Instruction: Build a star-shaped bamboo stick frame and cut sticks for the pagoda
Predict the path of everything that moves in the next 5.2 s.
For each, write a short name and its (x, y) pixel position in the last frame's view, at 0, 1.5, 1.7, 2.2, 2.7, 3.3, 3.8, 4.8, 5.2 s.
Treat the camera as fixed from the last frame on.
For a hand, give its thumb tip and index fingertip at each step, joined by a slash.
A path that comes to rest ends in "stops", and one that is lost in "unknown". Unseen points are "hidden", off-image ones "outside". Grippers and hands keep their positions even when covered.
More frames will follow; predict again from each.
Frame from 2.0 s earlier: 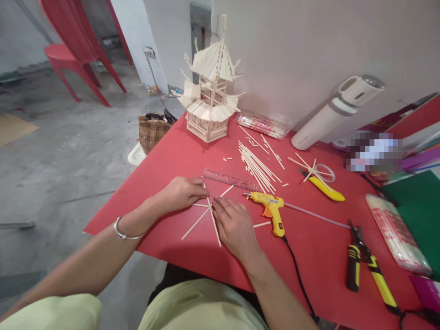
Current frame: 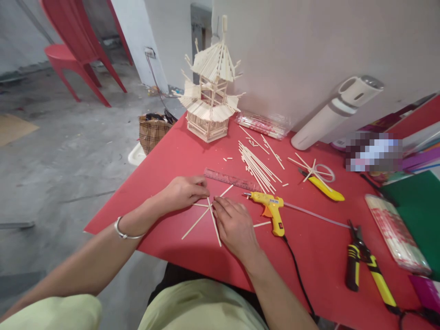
left hand: (205, 192)/(208, 197) (213, 186)/(217, 164) (212, 185)/(216, 162) (208, 185)/(216, 162) (207, 184)/(216, 164) (207, 185)/(216, 168) stops

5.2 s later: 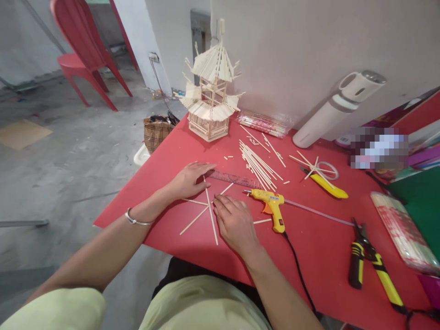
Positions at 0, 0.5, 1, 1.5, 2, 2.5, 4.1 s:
right hand: (217, 210)/(212, 201) (222, 207)/(215, 198) (220, 198)/(217, 194) (221, 198)/(216, 196) (221, 199)/(216, 196) (221, 199)/(216, 197) (217, 200)/(216, 201)

